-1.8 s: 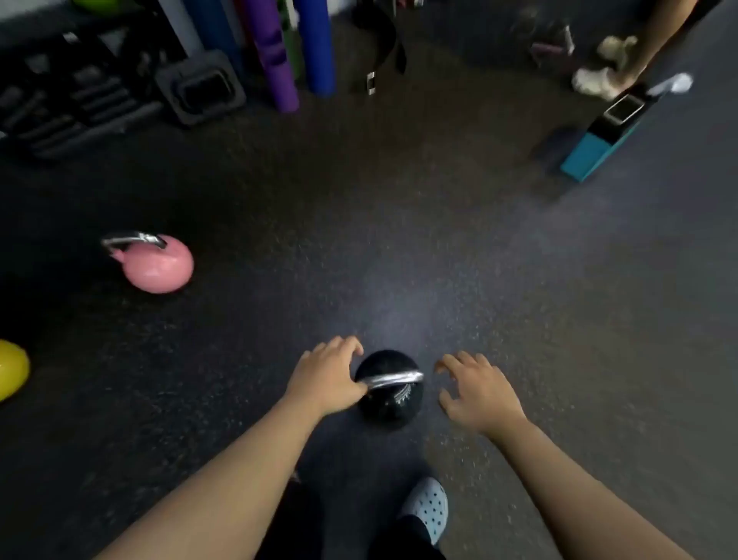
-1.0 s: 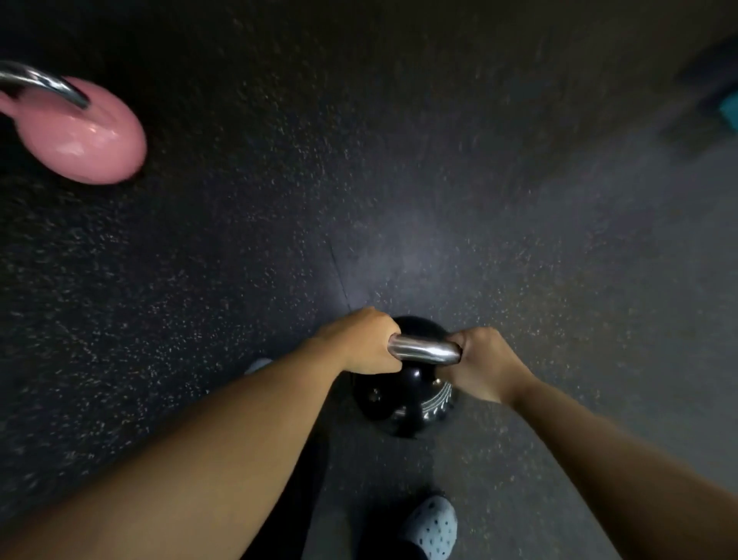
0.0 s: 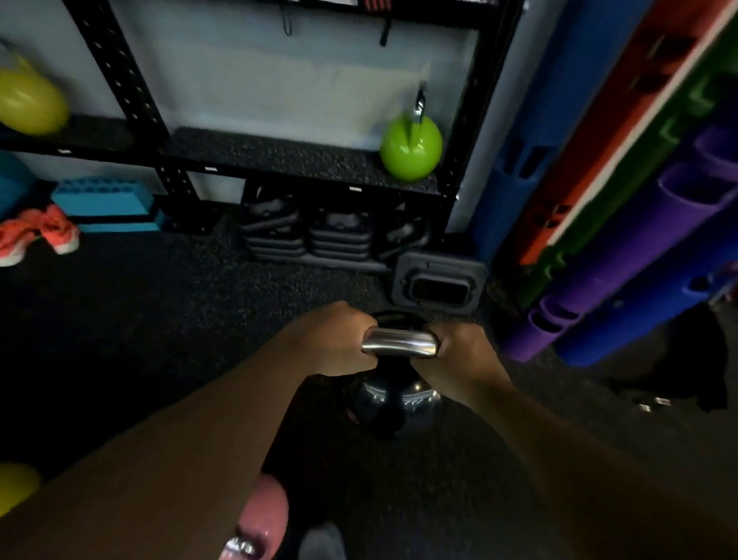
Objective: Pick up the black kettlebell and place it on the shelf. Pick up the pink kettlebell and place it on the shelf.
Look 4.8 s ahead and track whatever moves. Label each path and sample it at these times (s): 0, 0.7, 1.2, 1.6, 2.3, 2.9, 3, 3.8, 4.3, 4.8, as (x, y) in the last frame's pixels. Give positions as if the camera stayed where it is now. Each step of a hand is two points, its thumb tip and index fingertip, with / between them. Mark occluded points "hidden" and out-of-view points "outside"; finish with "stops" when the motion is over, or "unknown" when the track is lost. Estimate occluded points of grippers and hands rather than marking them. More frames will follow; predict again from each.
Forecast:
black kettlebell: (392, 386) (336, 178) (337, 130) (344, 129) (348, 123) stops
pink kettlebell: (258, 522) (258, 522) (258, 522) (258, 522) (258, 522) (258, 522) (258, 522) (238, 506) (182, 356) (207, 165)
left hand: (370, 359)/(365, 354) (324, 152)/(321, 144) (326, 107)/(326, 97) (335, 93)/(337, 84) (277, 128)/(273, 114) (114, 420)/(94, 409) (114, 494)/(86, 490) (240, 509)/(237, 515) (156, 336)/(152, 339) (192, 152)/(191, 152)
right hand: (419, 356)/(417, 356) (350, 147)/(341, 133) (348, 106)/(349, 100) (357, 99)/(360, 96) (302, 113)/(291, 97) (153, 351)/(128, 349) (147, 405)/(117, 409) (216, 481)/(214, 478) (180, 317)/(180, 306) (215, 143)/(220, 138)

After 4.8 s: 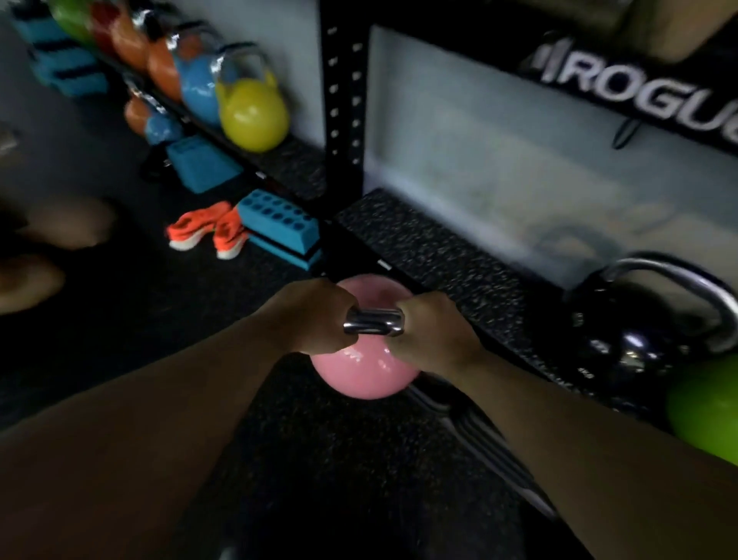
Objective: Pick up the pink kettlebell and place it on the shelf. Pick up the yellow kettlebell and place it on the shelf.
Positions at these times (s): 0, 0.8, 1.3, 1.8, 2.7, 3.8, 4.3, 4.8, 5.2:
pink kettlebell: (367, 342) (456, 248) stops
yellow kettlebell: outside outside outside outside outside (81, 451) (200, 246) (267, 167) (275, 141)
left hand: (353, 333)/(353, 322) (464, 196)/(468, 188) (473, 187)/(478, 183) (402, 198)/(406, 173) outside (14, 432)/(11, 429) unknown
right hand: (394, 335)/(406, 336) (496, 205)/(494, 204) (505, 200)/(503, 197) (434, 175)/(433, 148) outside (45, 414)/(65, 406) (203, 200)/(215, 195) (265, 123)/(273, 130) (279, 99)/(286, 102)

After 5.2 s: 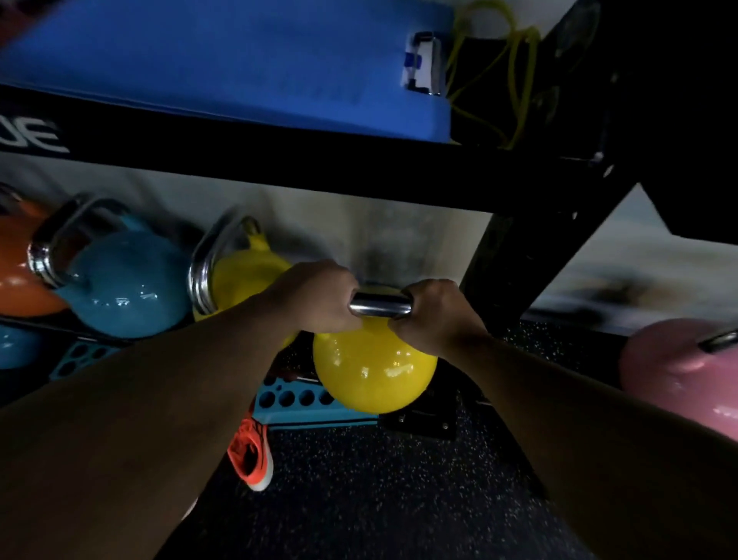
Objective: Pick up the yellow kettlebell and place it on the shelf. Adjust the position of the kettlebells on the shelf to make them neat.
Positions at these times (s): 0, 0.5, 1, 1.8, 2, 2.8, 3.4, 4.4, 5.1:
yellow kettlebell: (375, 357) (372, 338) (369, 339) (348, 333) stops
left hand: (354, 323)/(332, 313) (356, 284)/(349, 279) (354, 283)/(355, 271) (713, 426)/(719, 398) outside outside outside outside outside
right hand: (397, 315)/(396, 308) (398, 285)/(393, 281) (396, 288)/(390, 268) outside outside outside outside outside outside

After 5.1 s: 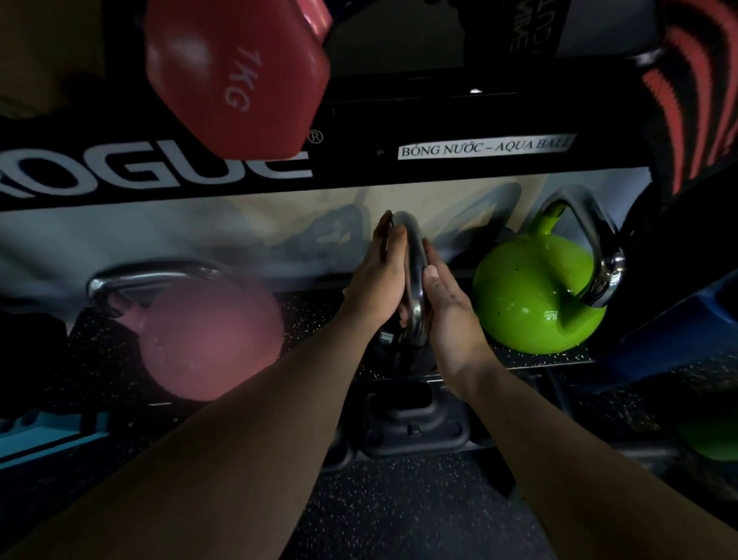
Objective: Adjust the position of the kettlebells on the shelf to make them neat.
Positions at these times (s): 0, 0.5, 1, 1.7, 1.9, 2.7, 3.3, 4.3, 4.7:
black kettlebell: (404, 326) (394, 314) (377, 308) (377, 308) (377, 308) (377, 308) (377, 308) hidden hidden
pink kettlebell: (210, 336) (210, 336) (219, 339) (172, 344) (169, 344) (179, 340) (181, 340) (196, 325) (196, 325)
left hand: (397, 225)/(391, 210) (365, 232)/(356, 204) (127, 263)/(99, 262) (70, 235)/(127, 236) (66, 244)/(131, 236) (85, 237)/(144, 239) (93, 240)/(134, 242) outside outside
right hand: (427, 268)/(420, 242) (409, 268)/(411, 227) (155, 275)/(188, 260) (75, 288)/(74, 276) (83, 279)/(85, 263) (82, 281)/(107, 253) (79, 284)/(115, 256) outside outside

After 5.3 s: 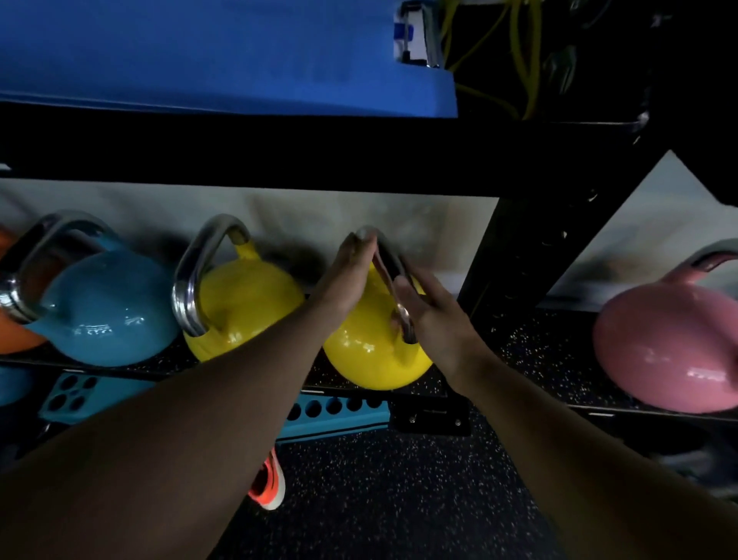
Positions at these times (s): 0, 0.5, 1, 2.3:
left hand: (370, 233)/(368, 232) (384, 223)/(382, 223) (372, 236)/(378, 221) (369, 239)/(366, 232)
right hand: (397, 283)/(401, 257) (404, 267)/(399, 247) (396, 271)/(391, 247) (396, 271)/(392, 258)

